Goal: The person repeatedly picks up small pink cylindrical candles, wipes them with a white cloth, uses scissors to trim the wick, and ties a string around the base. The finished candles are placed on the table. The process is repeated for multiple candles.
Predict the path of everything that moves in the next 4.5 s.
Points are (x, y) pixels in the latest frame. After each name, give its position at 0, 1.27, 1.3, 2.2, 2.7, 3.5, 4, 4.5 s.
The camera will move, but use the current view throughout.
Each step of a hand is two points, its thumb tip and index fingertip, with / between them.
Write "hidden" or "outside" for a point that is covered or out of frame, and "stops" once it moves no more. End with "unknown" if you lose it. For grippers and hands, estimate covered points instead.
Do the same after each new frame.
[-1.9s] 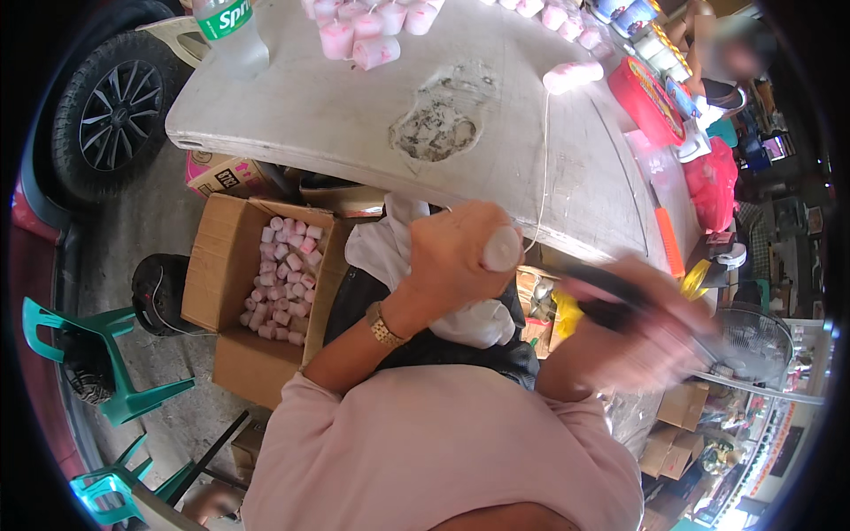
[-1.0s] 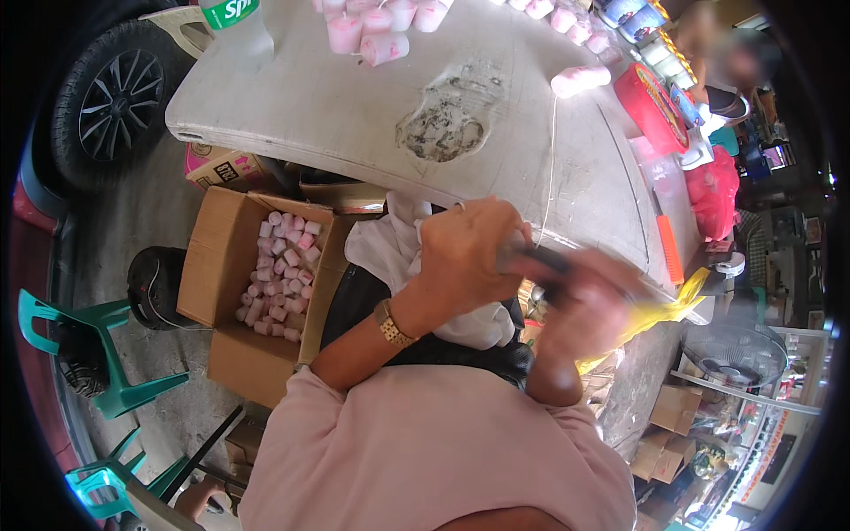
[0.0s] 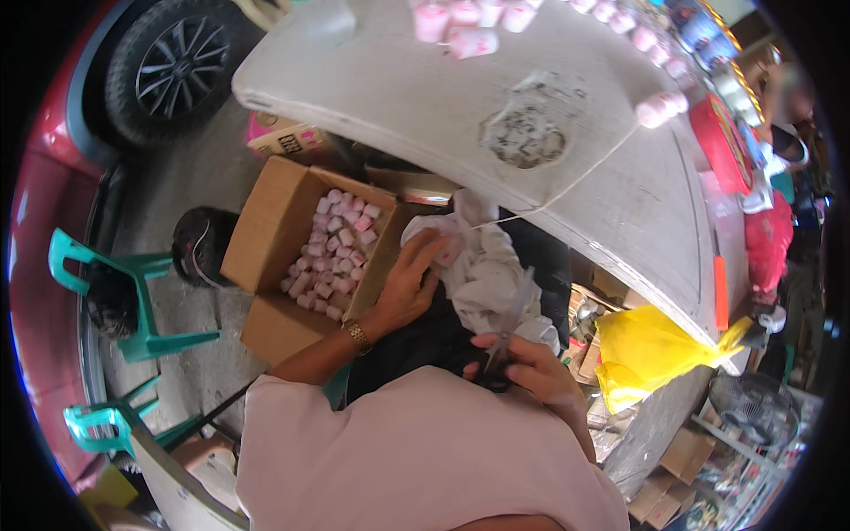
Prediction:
black-handled scissors: (505, 339) (476, 338) (475, 338) (442, 299) (679, 224) (682, 209) stops
small pink candle: (446, 248) (341, 297) (339, 297) (324, 273) (421, 285) (566, 80) (560, 19) (560, 19)
white wick string: (558, 196) (495, 193) (493, 194) (480, 178) (536, 140) (588, 182) stops
left hand: (445, 274)/(445, 242) (330, 264)/(464, 216) (325, 262)/(465, 218) (319, 227)/(444, 201) (424, 257)/(504, 213) (569, 68)/(587, 48) (485, 48)/(497, 24) (495, 45)/(507, 44)
right hand: (509, 370)/(480, 341) (484, 383)/(466, 320) (482, 385)/(462, 321) (459, 349)/(438, 292) (676, 238)/(689, 223) (598, 247)/(585, 251) stops

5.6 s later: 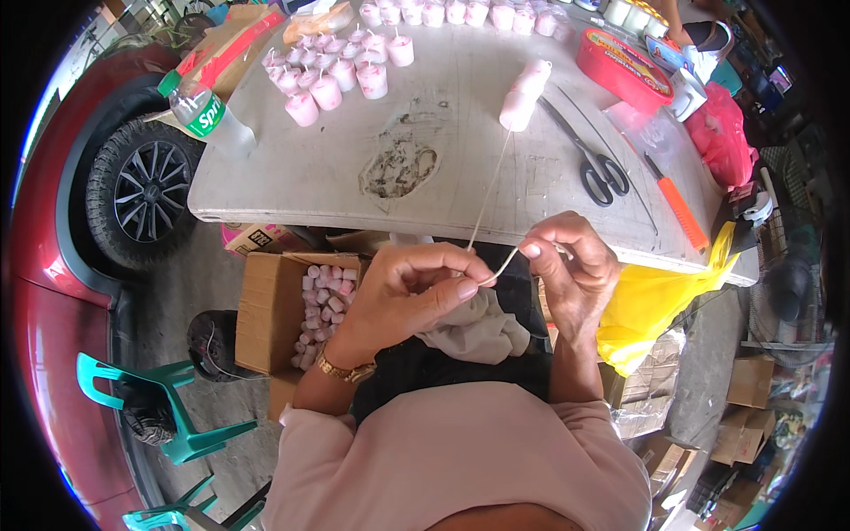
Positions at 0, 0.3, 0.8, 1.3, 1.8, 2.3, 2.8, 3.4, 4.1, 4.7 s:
white wick string: (481, 219) (492, 205) (488, 200) (493, 193) (462, 194) (482, 195) (485, 189) (489, 190) (493, 225) (479, 225)
left hand: (471, 283)/(484, 275) (503, 255)/(508, 232) (492, 249)/(494, 239) (492, 251)/(492, 243) (490, 244)/(496, 231) (492, 243)/(491, 235) (487, 232)/(483, 227) (491, 253)/(495, 243) (496, 294)/(531, 244) (490, 274)/(503, 263)
right hand: (516, 243)/(531, 237) (503, 251)/(510, 254) (517, 242)/(511, 236) (509, 248)/(500, 235) (511, 237)/(507, 227) (515, 241)/(524, 236) (509, 238)/(511, 238) (501, 239)/(507, 230) (534, 234)/(549, 232) (538, 240)/(553, 234)

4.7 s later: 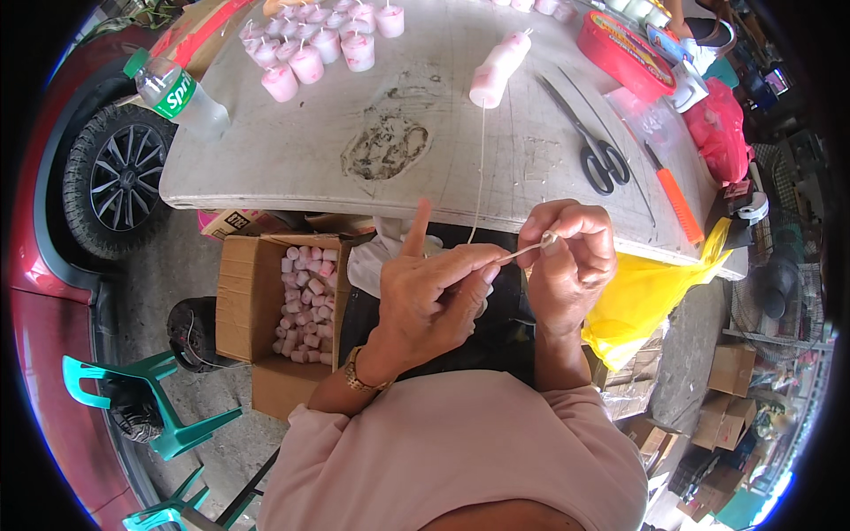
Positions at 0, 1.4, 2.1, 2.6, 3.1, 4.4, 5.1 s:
small pink candle: (486, 93) (486, 93) (486, 93) (349, 207) (296, 265) (206, 246) (382, 328)
white cloth: (379, 259) (379, 259) (379, 259) (379, 259) (402, 297) (362, 288) (465, 309)
white wick string: (477, 212) (461, 204) (448, 223) (422, 129) (390, 180) (373, 135) (421, 173)
left hand: (487, 265)/(501, 254) (453, 244)/(472, 231) (509, 111)/(497, 52) (366, 218)/(369, 171) (316, 253)/(331, 218) (284, 187)/(285, 160) (413, 278)/(429, 315)
right hand: (540, 231)/(558, 225) (513, 241)/(530, 231) (522, 208)/(520, 194) (512, 233)/(507, 230) (551, 312)/(526, 278) (597, 319)/(570, 296) (416, 301)/(414, 276)

